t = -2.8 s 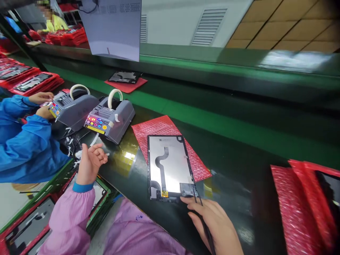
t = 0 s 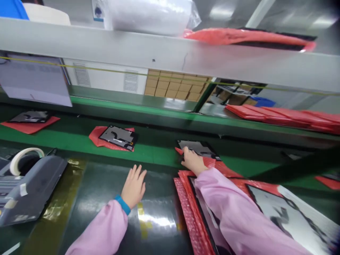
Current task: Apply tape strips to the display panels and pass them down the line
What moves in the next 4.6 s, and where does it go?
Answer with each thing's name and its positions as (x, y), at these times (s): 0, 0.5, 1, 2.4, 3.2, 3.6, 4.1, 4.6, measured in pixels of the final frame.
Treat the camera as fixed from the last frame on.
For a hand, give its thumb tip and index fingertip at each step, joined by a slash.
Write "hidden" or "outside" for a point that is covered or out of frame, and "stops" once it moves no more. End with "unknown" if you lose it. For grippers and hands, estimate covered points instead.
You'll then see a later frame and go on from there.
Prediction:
display panel with flex cable: (198, 149) (172, 128) hidden (107, 221) (108, 218) stops
red bubble-wrap sleeve: (210, 162) (186, 149) hidden (109, 230) (110, 223) stops
black tweezers: hidden (196, 136) (200, 216) (179, 244) (173, 241) (178, 247) outside outside
white tape strip: hidden hidden outside outside outside (41, 251) outside outside
left hand: (143, 181)/(147, 170) (177, 186)/(174, 162) unknown
right hand: (186, 160)/(184, 152) (187, 141)/(192, 135) (179, 211)/(192, 199) (161, 227)/(163, 229) (158, 228)/(163, 239) (159, 231)/(166, 243) outside outside

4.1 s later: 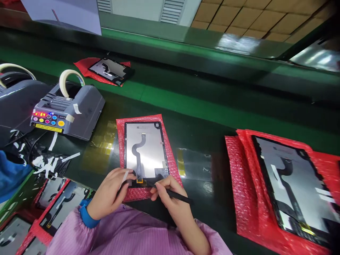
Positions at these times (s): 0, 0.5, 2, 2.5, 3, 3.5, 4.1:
display panel with flex cable: (146, 153) (146, 153) (146, 153) (146, 153) (146, 153) (147, 153) (150, 55)
red bubble-wrap sleeve: (148, 157) (148, 157) (148, 157) (148, 157) (148, 157) (149, 155) (147, 60)
black tweezers: (173, 194) (166, 195) (183, 165) (150, 148) (147, 142) (197, 169) (202, 180)
white tape strip: (125, 176) (125, 178) (155, 173) (134, 156) (135, 153) (134, 151) hidden
left hand: (125, 184)/(135, 179) (123, 183)/(134, 179) (141, 206)/(156, 195) (123, 172)/(136, 168) (122, 167)/(137, 158) (145, 199)/(150, 174) (182, 102)/(190, 93)
right hand: (156, 183)/(158, 192) (151, 183)/(153, 191) (157, 162)/(177, 167) (135, 147)/(146, 147) (133, 143)/(144, 141) (186, 159)/(193, 160) (196, 176)/(193, 176)

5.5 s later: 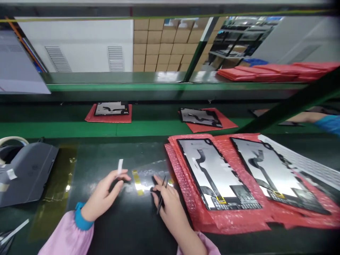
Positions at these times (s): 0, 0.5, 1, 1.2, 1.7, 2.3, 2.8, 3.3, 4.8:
display panel with flex cable: (200, 117) (192, 115) (190, 113) (168, 95) (159, 105) (103, 176) stops
red bubble-wrap sleeve: (209, 123) (208, 118) (203, 118) (175, 109) (130, 124) (108, 205) (108, 200) stops
black tweezers: (161, 196) hidden hidden hidden (207, 148) (149, 184) (153, 190) (122, 213) (119, 219)
white tape strip: (120, 166) (117, 156) (113, 153) (127, 144) (91, 140) (51, 201) (57, 216) (76, 216) (83, 225)
left hand: (122, 180)/(127, 172) (124, 167)/(125, 159) (120, 162)/(121, 153) (139, 158)/(140, 143) (110, 156)/(104, 136) (86, 197)/(64, 189) (83, 214)/(82, 199) (91, 217)/(95, 202) (91, 217)/(92, 201)
right hand: (157, 195)/(152, 196) (175, 122)/(174, 120) (168, 111)/(171, 107) (173, 102)/(176, 100) (202, 134)/(185, 149) (139, 178)/(145, 182) (138, 182)/(143, 187) (110, 207)/(114, 212) (108, 210)/(113, 215)

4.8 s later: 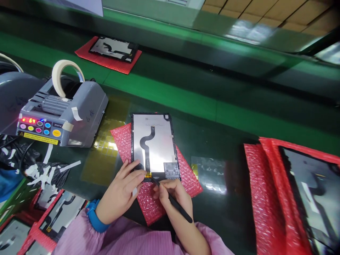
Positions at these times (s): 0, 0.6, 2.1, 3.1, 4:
display panel with flex cable: (155, 146) (155, 146) (155, 146) (184, 96) (274, 63)
red bubble-wrap sleeve: (156, 170) (156, 170) (156, 170) (185, 116) (253, 88)
black tweezers: (174, 202) (175, 202) (156, 138) (223, 202) outside
white tape strip: (135, 191) (135, 191) (141, 152) hidden hidden
left hand: (139, 183)/(150, 174) (138, 183)/(150, 174) (132, 171)/(143, 165) (182, 123)/(186, 107) (244, 109)/(260, 99)
right hand: (160, 186)/(163, 192) (161, 186)/(164, 192) (140, 144)/(151, 142) (211, 196)/(211, 193) outside

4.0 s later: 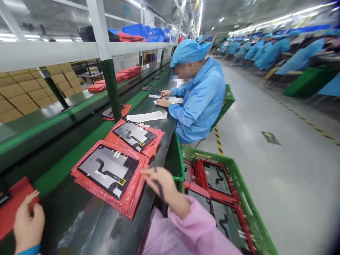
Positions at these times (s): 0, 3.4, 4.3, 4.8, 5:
red bubble-wrap sleeve: (15, 205) outside stops
black tweezers: (159, 186) (138, 159) (104, 207) (78, 244) (78, 244)
left hand: (41, 201)/(41, 188) (100, 204)/(101, 213) unknown
right hand: (143, 179)/(142, 186) (120, 167)/(125, 162) unknown

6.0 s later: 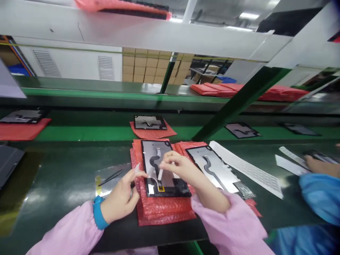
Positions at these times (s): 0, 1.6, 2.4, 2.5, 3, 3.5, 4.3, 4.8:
display panel with flex cable: (150, 123) (150, 123) (150, 123) (150, 123) (150, 123) (150, 123) (95, 125) (90, 133)
red bubble-wrap sleeve: (153, 130) (153, 130) (153, 130) (153, 130) (153, 130) (153, 130) (94, 133) (72, 152)
white tape strip: (138, 169) hidden (215, 173) (214, 172) (210, 173) hidden hidden hidden
white tape strip: (160, 173) (151, 161) (151, 161) (151, 161) (151, 161) (151, 161) hidden hidden
left hand: (134, 189)/(144, 174) (216, 240)/(233, 216) (241, 210)/(229, 190) (241, 211)/(229, 191) (236, 213)/(234, 204) (173, 226)/(187, 230) (95, 147)/(98, 146) (80, 156)/(73, 152)

